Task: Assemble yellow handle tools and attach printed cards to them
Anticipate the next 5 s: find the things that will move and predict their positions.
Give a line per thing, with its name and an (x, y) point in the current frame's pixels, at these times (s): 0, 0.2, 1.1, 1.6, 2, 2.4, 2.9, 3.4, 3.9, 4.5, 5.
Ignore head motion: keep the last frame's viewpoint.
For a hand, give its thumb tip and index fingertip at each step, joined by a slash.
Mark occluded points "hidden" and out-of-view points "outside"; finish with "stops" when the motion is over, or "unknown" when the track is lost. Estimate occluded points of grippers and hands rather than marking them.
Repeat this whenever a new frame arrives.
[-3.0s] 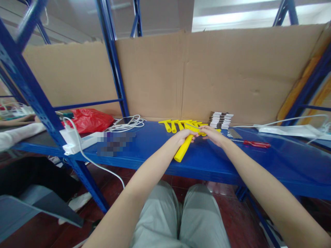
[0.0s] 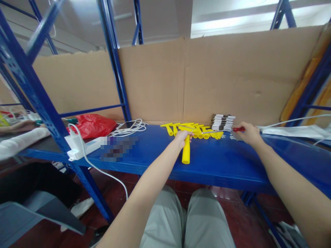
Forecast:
yellow T-shaped handle tool: (187, 145) (186, 146) (187, 147) (187, 146) (186, 147) (183, 147) (181, 146) stops
red-handled screwdriver: (234, 130) (234, 130) (231, 129) (231, 130) (229, 130) (225, 131) (222, 134) (221, 137) stops
left hand: (193, 134)/(193, 131) (192, 135)/(193, 132) (194, 137)/(195, 134) (195, 136)/(196, 135) (192, 137)/(195, 136) (188, 138)/(191, 137) (185, 138)/(188, 138) (184, 139)/(187, 140) stops
right hand: (236, 131)/(234, 131) (235, 131)/(233, 130) (232, 130)/(231, 129) (232, 130)/(231, 130) (232, 131)/(230, 130) (229, 132)/(226, 131) (225, 134)/(222, 134) (221, 138)/(219, 138) (220, 139)/(223, 139) stops

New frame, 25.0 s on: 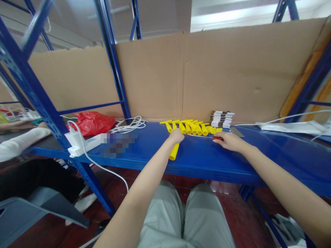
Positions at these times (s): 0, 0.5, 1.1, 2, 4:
left hand: (181, 137)/(180, 136) (181, 137)/(180, 137) (181, 136)/(181, 137) (185, 133)/(186, 134) (190, 137)/(194, 132)
right hand: (213, 139)/(213, 141) (213, 140)/(213, 140) (214, 139)/(212, 139) (221, 138)/(219, 138) (221, 134)/(223, 135)

